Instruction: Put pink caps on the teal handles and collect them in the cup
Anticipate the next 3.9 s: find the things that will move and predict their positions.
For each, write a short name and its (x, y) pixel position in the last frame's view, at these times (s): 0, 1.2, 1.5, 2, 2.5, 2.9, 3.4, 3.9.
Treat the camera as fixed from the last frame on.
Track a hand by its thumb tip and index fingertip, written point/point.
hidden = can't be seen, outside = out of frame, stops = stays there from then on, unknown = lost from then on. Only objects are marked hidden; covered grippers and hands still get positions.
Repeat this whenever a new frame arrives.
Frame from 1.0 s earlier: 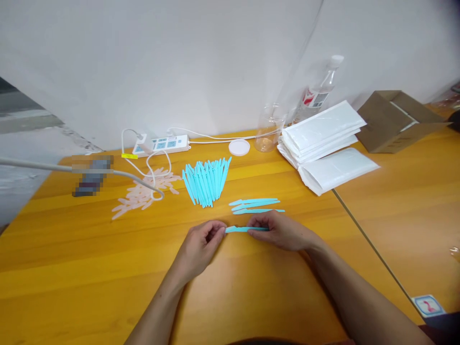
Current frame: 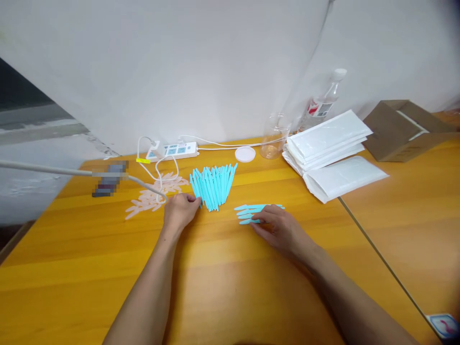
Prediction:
teal handle: (195, 188) (244, 231) (247, 229) (246, 230) (248, 231) (259, 232) (261, 228) (257, 228)
pink cap: hidden (207, 227) (217, 227) (218, 230) (220, 233) (242, 233) (244, 230) (244, 230)
left hand: (202, 198)/(197, 205) (203, 231)/(206, 229) (213, 233)/(214, 229) (211, 236)/(214, 232) (212, 239)/(215, 235) (236, 242)/(241, 236) (220, 222)/(220, 217) (198, 196)/(196, 202)
right hand: (254, 223)/(252, 224) (249, 231)/(248, 242) (251, 230)/(252, 241) (252, 230)/(251, 241) (254, 231)/(252, 242) (263, 233)/(261, 237) (268, 225)/(271, 228) (255, 224)/(259, 229)

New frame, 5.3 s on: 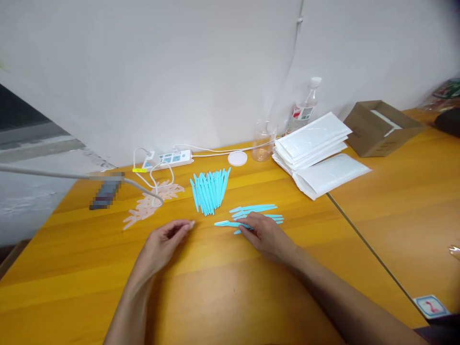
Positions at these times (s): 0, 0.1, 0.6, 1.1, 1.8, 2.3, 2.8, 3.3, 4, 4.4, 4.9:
teal handle: (237, 224) (238, 225) (236, 230) (244, 234) (253, 232) stops
pink cap: (191, 223) (208, 228) (215, 230) (230, 236) (239, 237) stops
teal handle: hidden hidden hidden hidden hidden (191, 197) (218, 224) (232, 228) (240, 222) (241, 224) (240, 227)
pink cap: hidden hidden hidden hidden hidden hidden hidden (138, 216) (184, 215) (216, 227) (222, 231)
left hand: (190, 228)/(192, 225) (204, 232)/(207, 229) (213, 233)/(215, 233) (227, 238)/(229, 237) (220, 224)/(219, 228) (194, 204)/(192, 213) (223, 231)/(225, 240) (148, 218)/(148, 216) (181, 218)/(180, 219) (212, 227)/(212, 231) (217, 232)/(218, 236)
right hand: (242, 228)/(234, 225) (242, 228)/(235, 229) (241, 231)/(238, 236) (245, 237)/(240, 237) (257, 231)/(261, 236) (246, 232)/(248, 237) (213, 219)/(215, 233) (236, 230)/(231, 228) (243, 227)/(238, 220) (244, 228)/(239, 221) (244, 231)/(237, 224)

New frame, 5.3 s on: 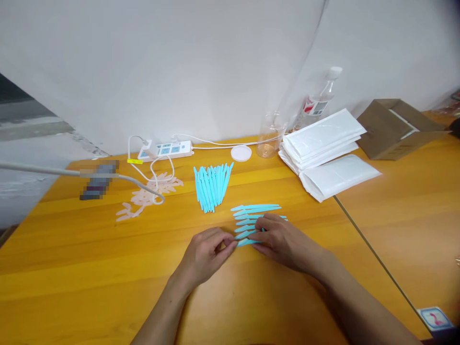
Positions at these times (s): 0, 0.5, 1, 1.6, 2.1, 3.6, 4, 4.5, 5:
teal handle: hidden hidden (196, 189) (205, 209) (228, 233) (241, 236) (244, 245) (261, 245) (257, 247)
pink cap: hidden hidden hidden hidden hidden (216, 234) (224, 247) (241, 249) (238, 249)
left hand: (233, 243)/(234, 245) (190, 206)/(185, 214) (203, 200)/(201, 209) (205, 209)/(205, 218) unknown
right hand: (254, 243)/(253, 245) (246, 231)/(251, 235) (246, 232)/(248, 237) (237, 228)/(243, 243) (232, 227)/(231, 236) (243, 237)/(237, 238) (246, 247)/(243, 248) (263, 221)/(266, 226) (252, 228)/(258, 236)

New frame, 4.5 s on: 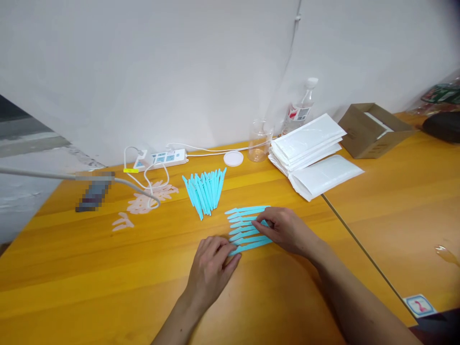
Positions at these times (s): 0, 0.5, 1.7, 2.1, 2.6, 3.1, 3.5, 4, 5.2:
teal handle: hidden (192, 199) (227, 233) (230, 239) (234, 243) (253, 258) (249, 254) stops
pink cap: hidden hidden (139, 238) (203, 244) (215, 247) (236, 263) (231, 257) stops
teal handle: hidden hidden hidden hidden hidden hidden hidden (196, 203) (231, 232)
left hand: (237, 257)/(238, 251) (200, 215)/(198, 222) (142, 241)/(145, 240) (200, 244)/(204, 245) (212, 247)/(215, 250) (236, 267)/(240, 261) (204, 219)/(200, 224) (200, 223)/(200, 231) (201, 243)/(204, 236)
right hand: (255, 223)/(258, 227) (245, 230)/(251, 237) (240, 230)/(245, 239) (243, 235)/(247, 245) (242, 240)/(243, 249) (260, 242)/(263, 245) (243, 225)/(255, 235) (234, 231)/(248, 243) (238, 235)/(236, 237)

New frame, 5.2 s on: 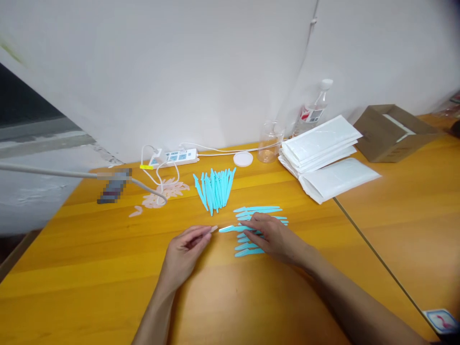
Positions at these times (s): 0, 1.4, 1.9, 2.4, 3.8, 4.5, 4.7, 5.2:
teal handle: (241, 228) (268, 251) (263, 252) stops
pink cap: (213, 229) (245, 253) (241, 254) stops
teal handle: hidden hidden (203, 192) (232, 209) (246, 235) (269, 260) stops
pink cap: hidden hidden hidden hidden (230, 238) (245, 259) stops
teal handle: hidden (199, 189) (199, 189) (199, 189) (199, 189) (199, 189) (199, 189) (207, 204)
left hand: (211, 237)/(214, 231) (243, 258)/(244, 254) (202, 204)/(201, 210) (201, 229)/(201, 231) (228, 240)/(230, 247) (246, 268)/(252, 262) (219, 224)/(218, 223) (212, 211)/(210, 220)
right hand: (247, 232)/(245, 234) (262, 224)/(265, 229) (255, 227)/(259, 234) (236, 220)/(234, 231) (248, 240)/(248, 243) (267, 215)/(266, 219) (265, 216)/(264, 221) (247, 224)/(251, 236)

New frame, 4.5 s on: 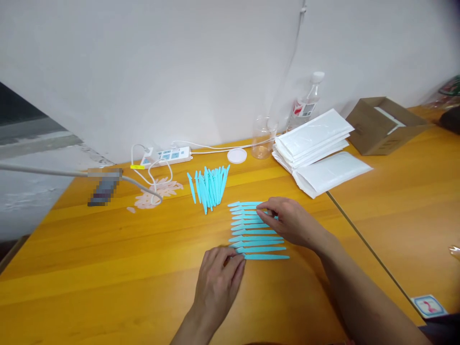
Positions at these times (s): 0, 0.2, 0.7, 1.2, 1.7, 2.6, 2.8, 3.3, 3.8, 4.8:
teal handle: (192, 188) (192, 188) (198, 203) (235, 228) (238, 232) (249, 252) (265, 276) (262, 258) (258, 260) (258, 260)
pink cap: (131, 210) (131, 210) (131, 210) (131, 210) (196, 239) (232, 253) (239, 272) (240, 262) (236, 264) (236, 264)
teal handle: hidden hidden hidden hidden hidden hidden hidden hidden (204, 197) (229, 219)
left hand: (240, 266)/(246, 259) (211, 223)/(211, 222) (205, 211)/(203, 219) (132, 216)/(132, 210) (188, 240)/(192, 237) (230, 255)/(233, 263) (238, 272)/(243, 274) (244, 266)/(245, 260) (205, 205)/(203, 213) (151, 211)/(151, 207)
right hand: (259, 213)/(259, 216) (257, 213)/(257, 218) (239, 223)/(243, 234) (242, 232)/(250, 243) (250, 234)/(264, 236) (252, 246)/(270, 251) (261, 223)/(277, 233) (264, 202)/(271, 214) (254, 209)/(267, 222) (242, 223)/(249, 232)

